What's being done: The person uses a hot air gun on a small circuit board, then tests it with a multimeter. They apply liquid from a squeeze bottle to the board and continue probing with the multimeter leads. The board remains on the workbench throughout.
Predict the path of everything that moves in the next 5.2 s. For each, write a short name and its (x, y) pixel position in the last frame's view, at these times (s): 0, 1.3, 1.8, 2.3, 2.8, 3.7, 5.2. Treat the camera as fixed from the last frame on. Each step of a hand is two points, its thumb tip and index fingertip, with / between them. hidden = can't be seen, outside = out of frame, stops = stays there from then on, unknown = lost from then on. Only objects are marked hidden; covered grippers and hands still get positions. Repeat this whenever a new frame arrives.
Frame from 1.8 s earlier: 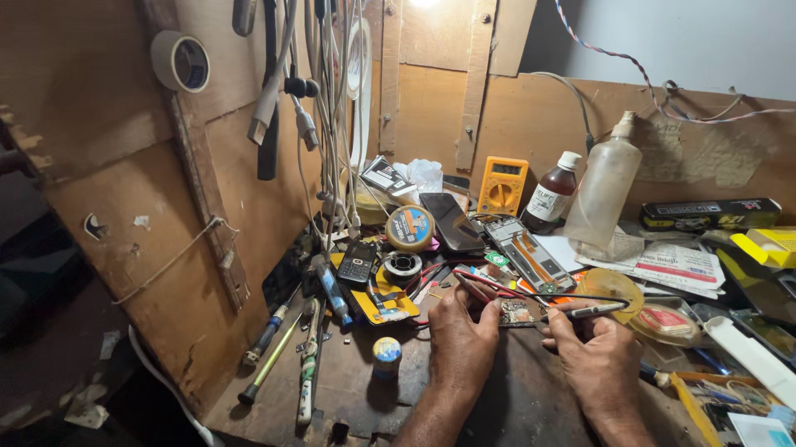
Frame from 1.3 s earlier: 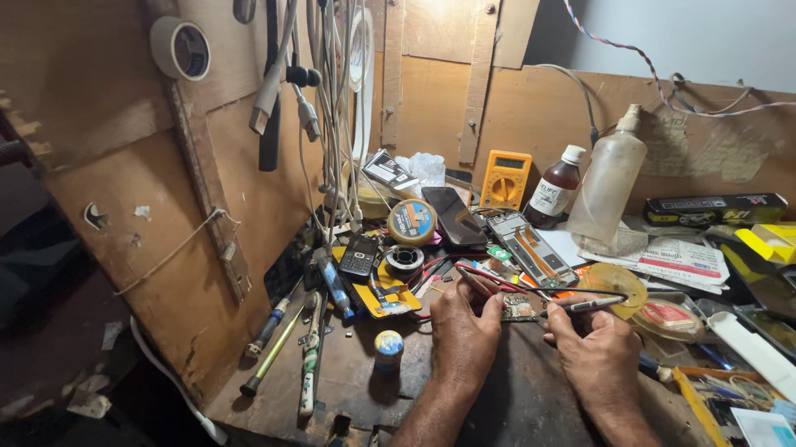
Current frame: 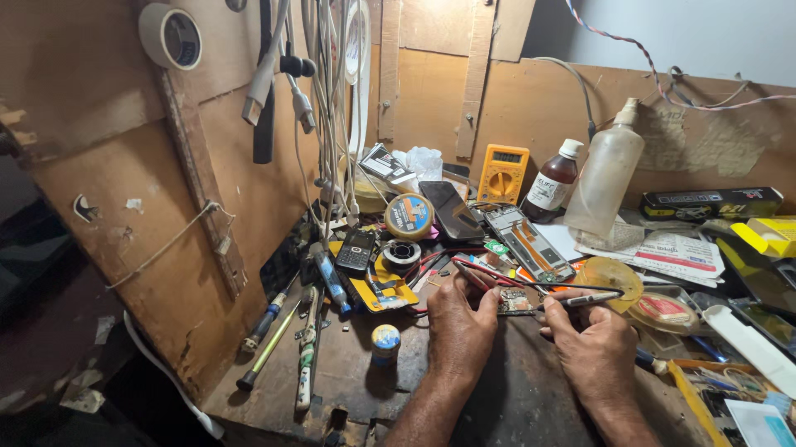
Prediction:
red multimeter probe: (473, 277) (473, 279) (473, 278) (473, 275) (473, 275) (470, 276) (465, 254)
black multimeter probe: (585, 299) (582, 300) (583, 299) (584, 298) (585, 298) (585, 299) (578, 265)
left hand: (497, 291)/(492, 277) (496, 291)/(490, 278) (498, 290)/(492, 277) (495, 288)/(491, 277) (497, 287)/(494, 278) (493, 285)/(488, 276) (489, 259)/(483, 257)
right hand: (550, 302)/(550, 304) (548, 304)/(549, 304) (548, 304)/(550, 306) (552, 302)/(560, 311) (552, 305)/(556, 309) (551, 300)/(560, 310) (551, 277)/(559, 283)

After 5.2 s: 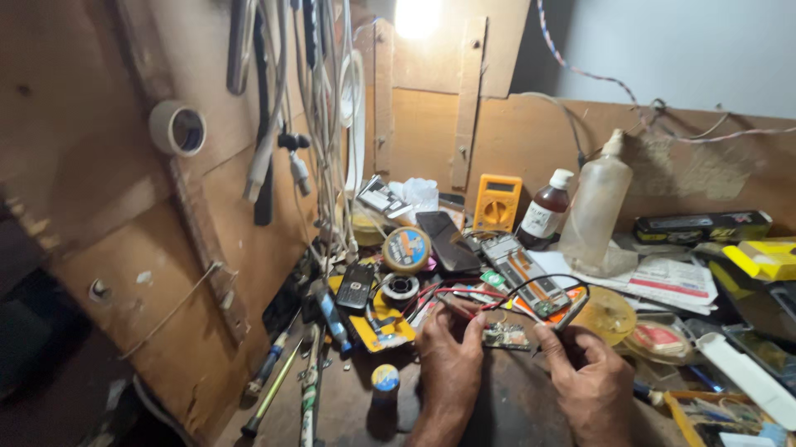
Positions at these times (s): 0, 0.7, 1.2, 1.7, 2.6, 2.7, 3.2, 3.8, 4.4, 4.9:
red multimeter probe: (458, 309) (449, 321) (448, 318) (450, 319) (444, 318) (444, 318) (440, 317) stops
black multimeter probe: (567, 317) (569, 340) (557, 338) (567, 344) (565, 339) (565, 339) (556, 339) (541, 329) stops
left hand: (481, 315)/(475, 312) (470, 325)/(463, 321) (468, 321)/(460, 318) (471, 322)/(465, 323) (464, 325)/(455, 323) (465, 325)/(455, 323) (462, 323)/(453, 323) stops
right hand: (541, 329)/(550, 333) (542, 346)/(545, 345) (536, 339)/(540, 334) (542, 345)/(544, 340) (538, 347)/(548, 348) (538, 348)/(547, 351) (531, 348)/(536, 344) (513, 340)/(515, 333) stops

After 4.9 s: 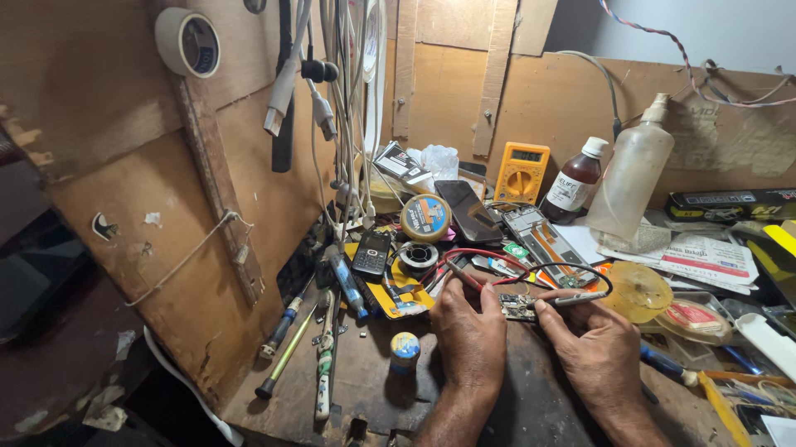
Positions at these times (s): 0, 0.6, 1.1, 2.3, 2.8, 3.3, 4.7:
red multimeter probe: (466, 278) (467, 278) (465, 277) (474, 272) (449, 273) (474, 273) (464, 299)
black multimeter probe: (573, 299) (577, 300) (571, 302) (592, 288) (438, 272) (448, 274) (453, 302)
left hand: (487, 285)/(480, 283) (488, 286)/(481, 284) (488, 287)/(481, 286) (502, 277)/(492, 274) (478, 271)/(472, 271) (476, 272)/(471, 274) (554, 353)/(547, 342)
right hand: (542, 309)/(542, 299) (543, 309)/(542, 299) (541, 313)/(538, 302) (555, 302)/(552, 294) (570, 303)/(568, 295) (540, 324)/(537, 297) (603, 358)/(596, 340)

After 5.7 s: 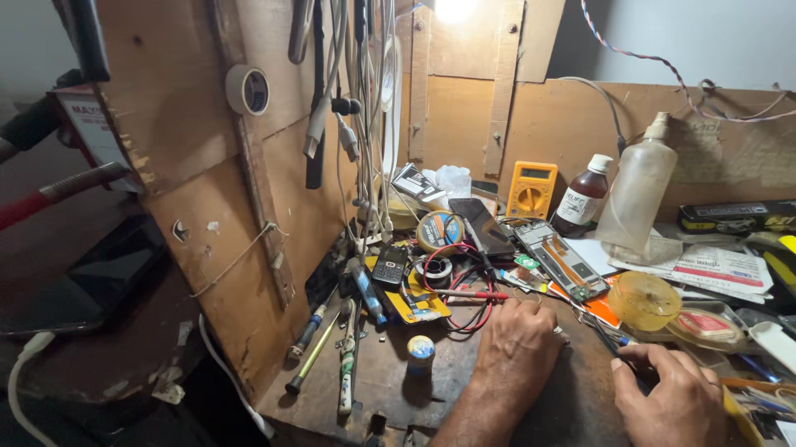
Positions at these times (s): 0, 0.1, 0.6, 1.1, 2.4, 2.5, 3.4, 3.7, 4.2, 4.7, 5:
green and white toothbrush: (348, 358) (348, 358) (348, 358) (348, 358) (345, 307) (343, 305) (608, 324) (624, 336) (623, 338) outside (793, 326)
left hand: (556, 338)/(547, 328) (562, 348)/(547, 328) (544, 305)/(539, 286) (537, 289)/(539, 260) (338, 330)/(328, 314) (335, 322)/(329, 304) (605, 316)/(600, 317) (539, 304)/(538, 276) (525, 319)/(523, 287) (525, 309)/(517, 274) (515, 301)/(511, 274)
right hand: (619, 367)/(630, 352) (620, 367)/(630, 353) (620, 361)/(629, 353) (618, 360)/(628, 350) (627, 365)/(639, 363) (626, 366)/(636, 367) (611, 342)/(617, 320) (619, 337)/(631, 331) (624, 349)/(639, 340) outside (789, 348)/outside

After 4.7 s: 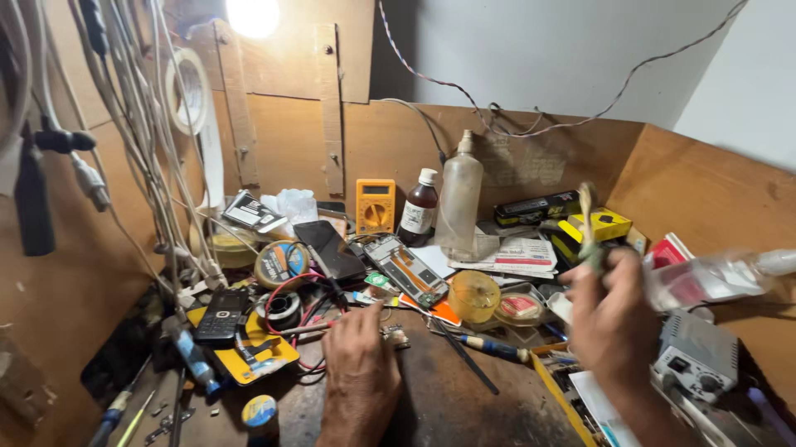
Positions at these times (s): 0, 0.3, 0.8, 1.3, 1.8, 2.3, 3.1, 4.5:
green and white toothbrush: (592, 252) (587, 302) (558, 326) stops
clear plastic bottle with pink label: (711, 279) (711, 279) (711, 279) (697, 279) (693, 276) (691, 272) (415, 323) (377, 352)
left hand: (391, 339)/(377, 305) (380, 334)/(371, 307) (381, 340)/(380, 321) (380, 333)/(374, 306) (377, 329)/(370, 303) (381, 330)/(368, 305) (422, 331)/(353, 270) (421, 352)/(383, 294)
right hand: (582, 269)/(596, 267) (587, 320)/(599, 308) (559, 334)/(577, 335) (740, 251)/(743, 224) (711, 234)/(715, 215) (674, 217)/(681, 207) (437, 234)/(439, 229) (460, 235)/(466, 248)

